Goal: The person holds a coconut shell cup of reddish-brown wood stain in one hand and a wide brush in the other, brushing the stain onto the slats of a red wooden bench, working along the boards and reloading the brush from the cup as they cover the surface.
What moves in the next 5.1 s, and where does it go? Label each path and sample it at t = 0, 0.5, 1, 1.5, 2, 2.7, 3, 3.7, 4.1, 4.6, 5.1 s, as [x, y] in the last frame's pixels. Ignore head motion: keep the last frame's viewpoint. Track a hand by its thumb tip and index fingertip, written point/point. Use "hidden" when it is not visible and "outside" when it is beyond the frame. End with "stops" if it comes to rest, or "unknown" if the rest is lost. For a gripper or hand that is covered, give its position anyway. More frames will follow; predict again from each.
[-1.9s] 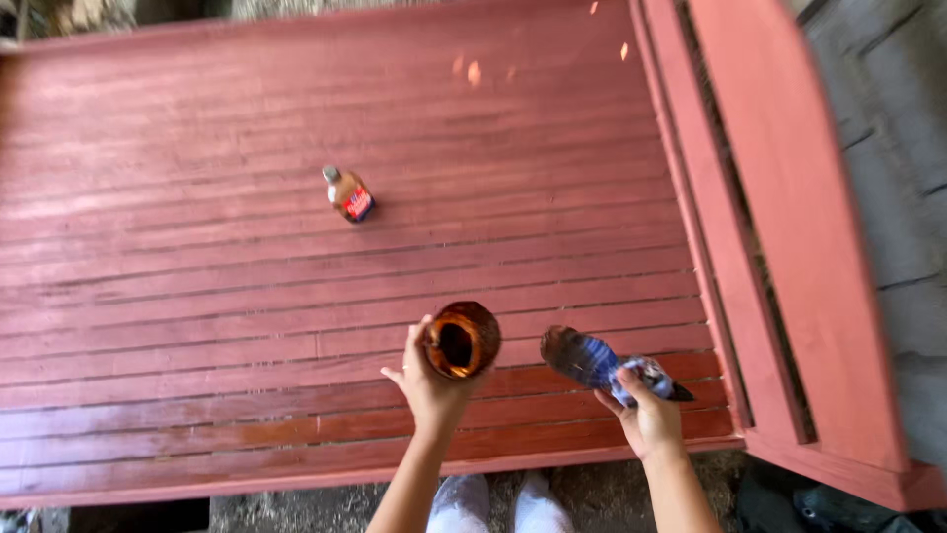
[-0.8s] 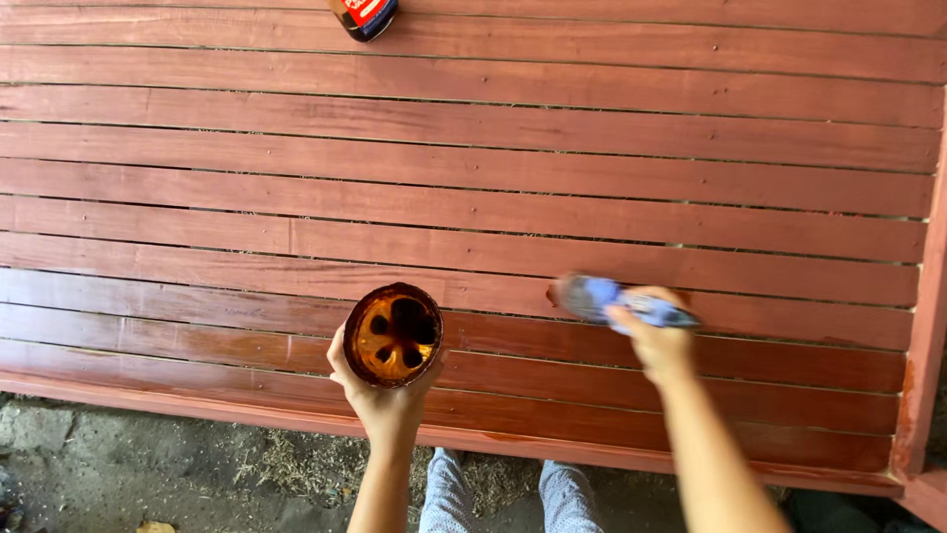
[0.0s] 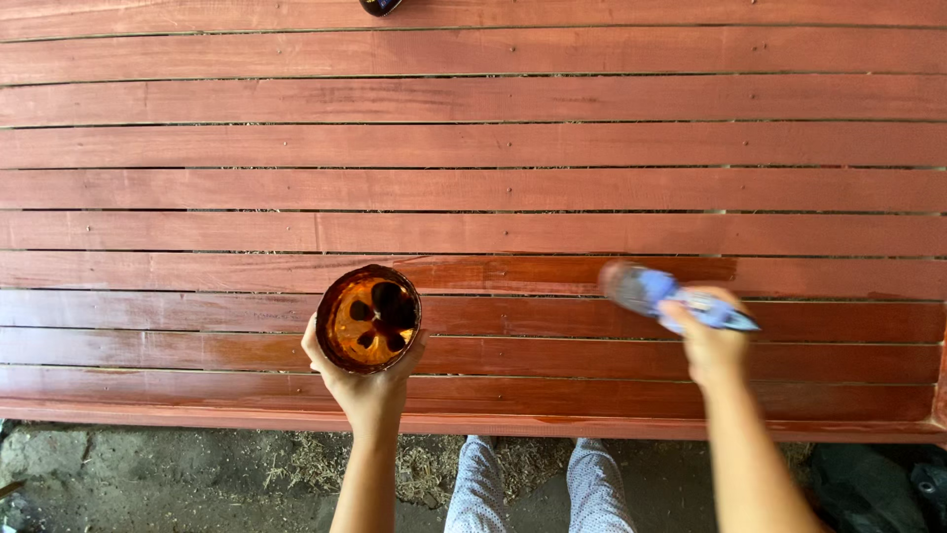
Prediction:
round cup of reddish-brown stain: [368, 320] [288, 329] [339, 322] [429, 301] [547, 290] [614, 273] [635, 269] [647, 258] [655, 267] [675, 266] [692, 266]
wide paintbrush wrapped in blue cloth: [670, 299] [398, 289] [581, 294] [628, 287] [703, 309] [791, 305] [715, 310] [661, 329] [890, 319] [822, 308] [699, 302]
left hand: [422, 334]/[331, 309] [346, 338]/[247, 318] [394, 337]/[300, 307] [479, 325]/[394, 281] [592, 319]/[513, 266] [656, 305]/[584, 249] [674, 303]/[605, 245] [686, 293]/[617, 232] [690, 303]/[626, 242] [706, 304]/[647, 240] [728, 305]/[661, 238]
right hand: [665, 303]/[685, 294] [378, 290]/[392, 277] [570, 295]/[588, 286] [616, 285]/[633, 280] [709, 315]/[708, 317] [765, 321]/[772, 311] [704, 331]/[712, 328] [649, 348]/[656, 351] [854, 330]/[863, 322] [811, 330]/[821, 318] [687, 316]/[701, 317]

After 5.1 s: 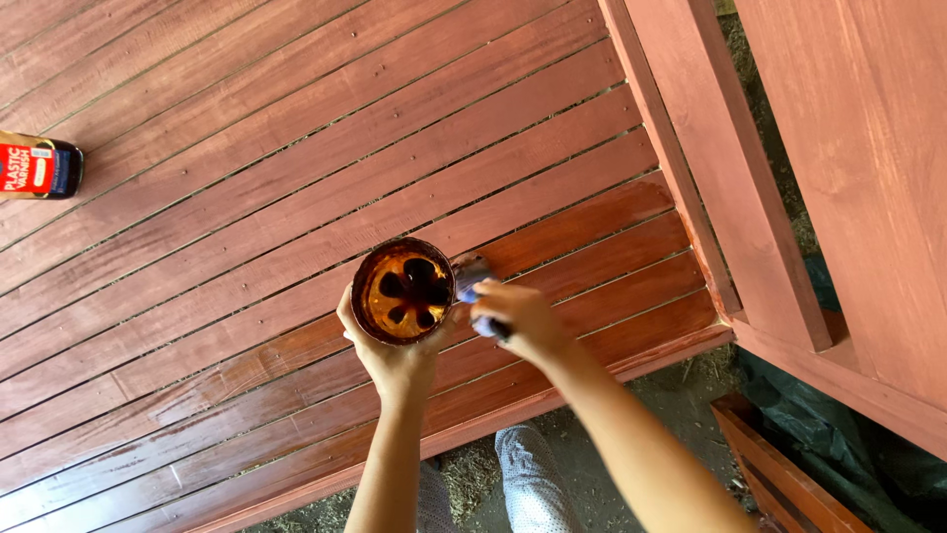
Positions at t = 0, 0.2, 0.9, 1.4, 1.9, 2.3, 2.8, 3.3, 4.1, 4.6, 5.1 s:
round cup of reddish-brown stain: [402, 292] [401, 288] [462, 290] [469, 295] [456, 290] [453, 284] [392, 288] [242, 379] outside outside outside
wide paintbrush wrapped in blue cloth: [479, 296] [613, 242] [646, 220] [662, 232] [666, 240] [660, 257] [633, 254] [485, 276] [106, 464] [243, 365] [102, 451]
left hand: [455, 309]/[361, 281] [453, 305]/[360, 276] [506, 318]/[422, 270] [512, 320]/[430, 274] [504, 316]/[415, 271] [502, 309]/[414, 267] [444, 303]/[354, 278] [295, 381]/[201, 378] outside outside outside
right hand: [478, 312]/[482, 311] [613, 259]/[605, 248] [646, 250]/[643, 232] [646, 236]/[648, 225] [652, 250]/[651, 240] [653, 269]/[648, 264] [629, 274]/[624, 259] [481, 279]/[477, 272] [103, 466]/[89, 462] [235, 367]/[235, 352] [103, 460]/[103, 437]

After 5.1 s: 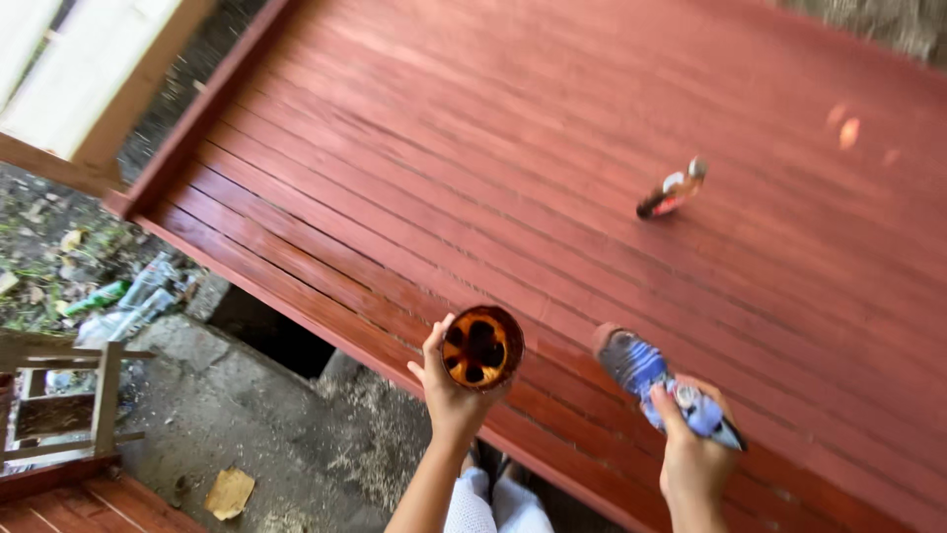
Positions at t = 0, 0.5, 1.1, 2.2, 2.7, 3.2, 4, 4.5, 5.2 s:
round cup of reddish-brown stain: [481, 348] [453, 347] [359, 323] [378, 227] [296, 232] [291, 250] [383, 276] [400, 287] [401, 286]
wide paintbrush wrapped in blue cloth: [663, 388] [512, 343] [370, 315] [420, 239] [446, 296] [421, 285] [534, 357] [571, 386] [564, 386]
left hand: [512, 373]/[447, 319] [490, 376]/[411, 315] [389, 352]/[327, 282] [395, 257]/[357, 192] [319, 253]/[274, 200] [311, 275]/[273, 223] [400, 306]/[367, 252] [414, 316]/[385, 261] [416, 316]/[391, 258]
right hand: [660, 393]/[678, 386] [494, 347]/[508, 333] [348, 314]/[364, 298] [415, 246]/[429, 236] [446, 297]/[457, 295] [420, 286]/[428, 285] [525, 369]/[524, 359] [559, 404]/[561, 386] [554, 391]/[556, 384]

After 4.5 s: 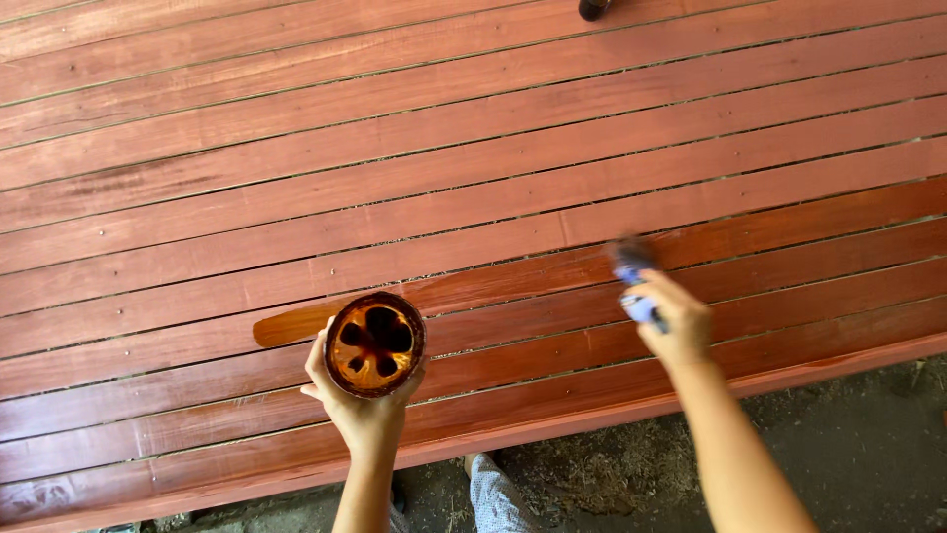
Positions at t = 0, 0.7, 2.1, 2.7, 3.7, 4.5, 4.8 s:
round cup of reddish-brown stain: [374, 345] [374, 341] [207, 386] [218, 380] [103, 423] [36, 469] [20, 476]
wide paintbrush wrapped in blue cloth: [636, 281] [633, 290] [504, 324] [548, 321] [362, 326] [324, 333] [189, 355]
left hand: [421, 361]/[329, 332] [423, 359]/[332, 321] [264, 396]/[158, 376] [272, 396]/[166, 366] [166, 422]/[48, 423] [106, 454]/outside [97, 460]/outside
right hand: [636, 309]/[628, 291] [625, 302]/[624, 295] [499, 348]/[483, 329] [545, 337]/[536, 324] [369, 338]/[351, 329] [319, 336]/[331, 318] [194, 362]/[194, 344]

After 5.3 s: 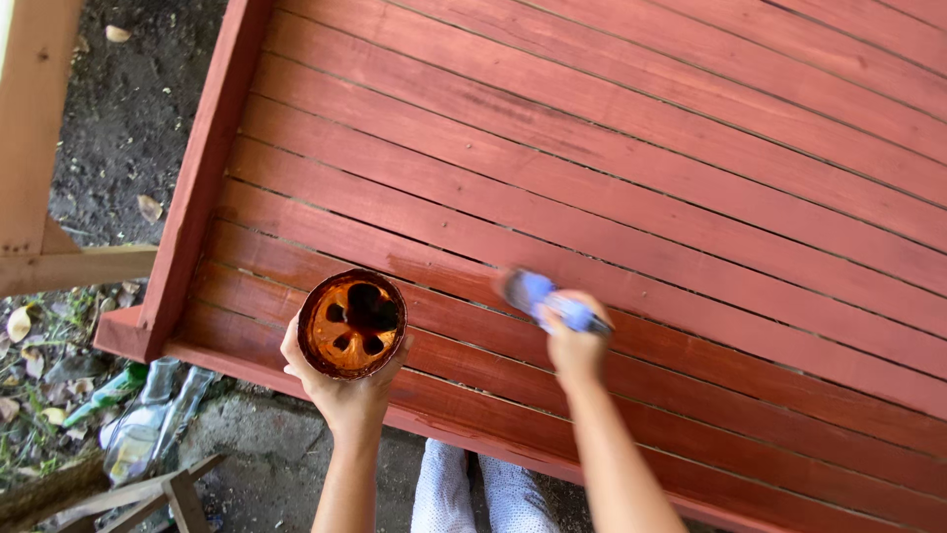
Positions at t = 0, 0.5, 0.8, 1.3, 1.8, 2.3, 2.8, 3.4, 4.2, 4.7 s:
round cup of reddish-brown stain: [351, 324] [317, 329] [327, 334] [335, 332] [398, 312] [413, 310] [334, 321] [308, 335] [292, 350] [292, 340]
wide paintbrush wrapped in blue cloth: [550, 303] [582, 303] [523, 285] [511, 283] [505, 330] [426, 303] [443, 253] [508, 287] [478, 266] [292, 210]
left hand: [404, 335]/[309, 313] [377, 337]/[274, 322] [381, 339]/[280, 326] [391, 339]/[289, 323] [437, 333]/[349, 293] [431, 329]/[371, 292] [372, 331]/[279, 318] [356, 337]/[256, 335] [341, 346]/[241, 356] [342, 336]/[239, 347]
right hand: [540, 307]/[557, 296] [568, 307]/[581, 297] [516, 291]/[525, 279] [509, 294]/[504, 274] [497, 345]/[509, 318] [413, 311]/[418, 291] [435, 247]/[450, 236] [495, 285]/[510, 278] [463, 258]/[480, 251] [272, 205]/[291, 197]

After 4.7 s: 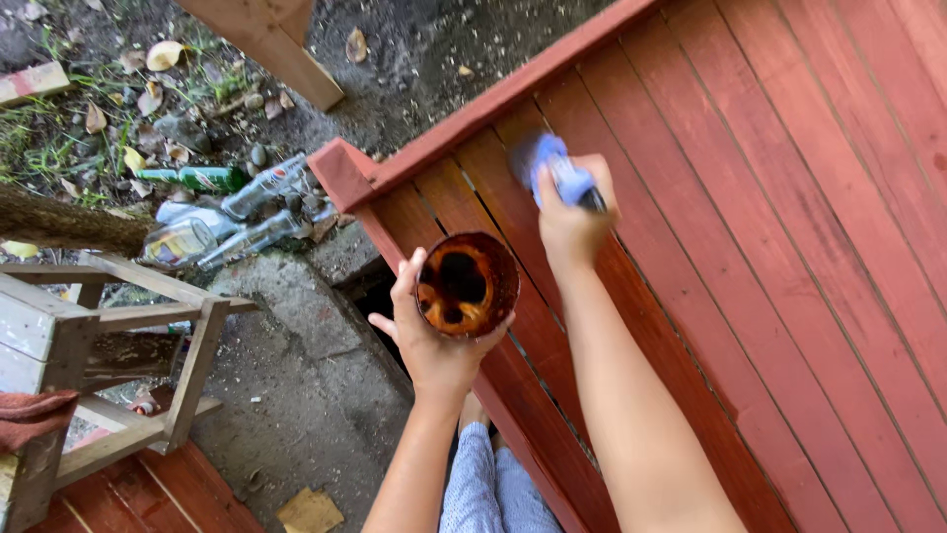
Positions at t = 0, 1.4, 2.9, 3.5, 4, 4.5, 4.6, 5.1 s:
round cup of reddish-brown stain: [466, 286] [444, 274] [469, 273] [439, 266] [475, 298] [566, 342] [601, 355] [745, 483]
wide paintbrush wrapped in blue cloth: [556, 172] [573, 149] [556, 155] [619, 316] [549, 169] [654, 393] [660, 419] outside
left hand: [508, 314]/[419, 257] [492, 301]/[405, 254] [519, 303]/[435, 255] [495, 291]/[402, 248] [520, 329]/[432, 274] [599, 385]/[544, 302] [625, 403]/[586, 318] [752, 532]/[741, 442]
right hand: [544, 154]/[567, 160] [552, 136]/[577, 145] [551, 138]/[577, 146] [614, 316]/[629, 326] [541, 154]/[570, 159] [642, 394]/[663, 402] [650, 421]/[670, 431] outside

